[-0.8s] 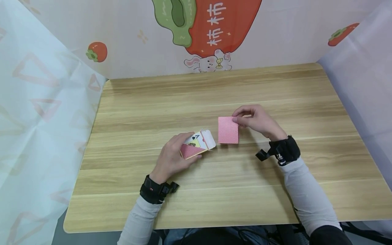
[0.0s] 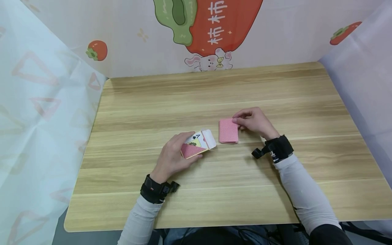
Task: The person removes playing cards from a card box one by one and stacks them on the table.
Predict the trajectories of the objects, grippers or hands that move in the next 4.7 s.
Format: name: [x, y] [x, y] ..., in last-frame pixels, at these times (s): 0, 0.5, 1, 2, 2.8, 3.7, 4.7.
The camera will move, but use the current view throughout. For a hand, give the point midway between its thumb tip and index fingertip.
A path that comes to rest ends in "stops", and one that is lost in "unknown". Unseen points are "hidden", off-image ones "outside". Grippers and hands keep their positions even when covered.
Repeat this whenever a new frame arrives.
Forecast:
red-backed playing card: hidden hidden hidden hidden hidden [207, 139] [214, 136]
right hand: [231, 120] [231, 120] [231, 121] [229, 119] [209, 136] [206, 143] [218, 132]

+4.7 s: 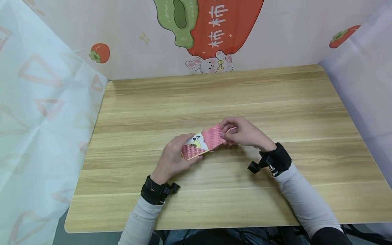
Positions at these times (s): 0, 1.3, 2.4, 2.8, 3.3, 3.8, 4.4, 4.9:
red-backed playing card: [214, 137] [230, 131] [229, 132] [229, 132] [229, 132] [228, 127] stops
right hand: [218, 133] [232, 121] [231, 122] [231, 123] [231, 122] [219, 129] [206, 147] [206, 147]

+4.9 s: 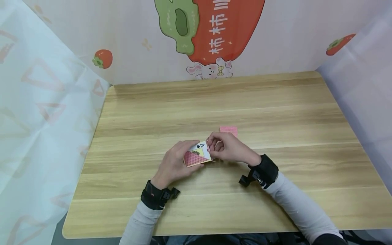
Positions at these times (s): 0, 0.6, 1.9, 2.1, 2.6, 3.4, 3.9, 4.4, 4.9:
red-backed playing card: hidden [209, 145] [209, 144] [211, 143] [220, 133] [231, 134] stops
right hand: [207, 151] [208, 151] [211, 146] [214, 142] [225, 127] [232, 124] [232, 126] stops

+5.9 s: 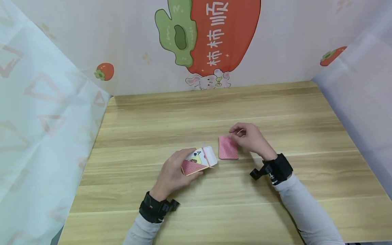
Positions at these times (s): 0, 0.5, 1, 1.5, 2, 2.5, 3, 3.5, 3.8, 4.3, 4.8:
red-backed playing card: hidden hidden hidden hidden [205, 158] [208, 159] [212, 153] [230, 145] [228, 147] stops
right hand: [227, 136] [212, 150] [208, 155] [206, 160] [207, 161] [210, 159] [218, 150] [231, 133] [231, 135] stops

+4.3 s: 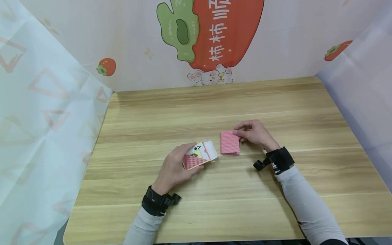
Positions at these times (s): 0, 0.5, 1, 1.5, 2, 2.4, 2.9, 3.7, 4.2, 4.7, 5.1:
red-backed playing card: hidden hidden hidden hidden hidden hidden hidden hidden [211, 152] [215, 148] [219, 143]
right hand: [232, 132] [232, 133] [232, 133] [232, 133] [232, 133] [232, 132] [223, 135] [208, 155] [211, 154] [218, 145] [226, 136]

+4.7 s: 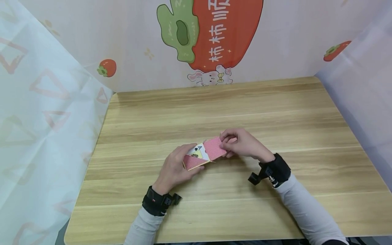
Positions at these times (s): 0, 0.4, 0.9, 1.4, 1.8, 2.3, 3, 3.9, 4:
red-backed playing card: [215, 148] [219, 143] [227, 138] [232, 138] [230, 141] [231, 142] [230, 142] [229, 138] [229, 138]
right hand: [218, 145] [226, 136] [233, 131] [234, 128] [232, 131] stops

